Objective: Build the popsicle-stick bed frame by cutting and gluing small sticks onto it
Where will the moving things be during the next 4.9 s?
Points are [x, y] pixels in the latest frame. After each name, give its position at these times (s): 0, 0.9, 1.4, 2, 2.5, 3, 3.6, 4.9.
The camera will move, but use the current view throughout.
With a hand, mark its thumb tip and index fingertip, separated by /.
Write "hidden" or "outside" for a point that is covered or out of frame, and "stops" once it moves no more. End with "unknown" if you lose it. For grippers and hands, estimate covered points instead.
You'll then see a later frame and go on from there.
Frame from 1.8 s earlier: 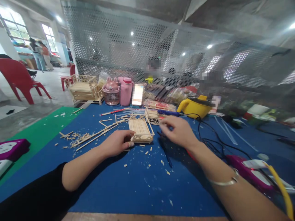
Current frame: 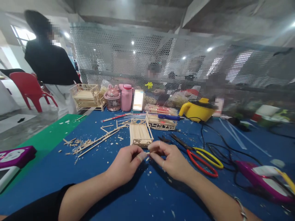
popsicle-stick bed frame: [141, 133] [141, 133] [148, 134] [148, 133] [148, 133] [148, 133] [149, 133] [143, 136]
small cut wooden stick: [148, 153] [155, 143] [153, 139] [152, 138] [153, 138] hidden hidden hidden
left hand: [145, 153]/[144, 161] [148, 150]/[146, 132] [146, 143]/[153, 123] [147, 140]/[152, 122] [147, 140]/[152, 122] [148, 140]/[154, 120] [147, 141]/[153, 123] [135, 150]/[135, 130]
right hand: [155, 153]/[149, 149] [159, 144]/[157, 144] [156, 142]/[154, 141] [155, 142]/[154, 142] [159, 144]/[157, 134] [152, 140]/[155, 131] [152, 140]/[155, 131] [154, 144]/[157, 131]

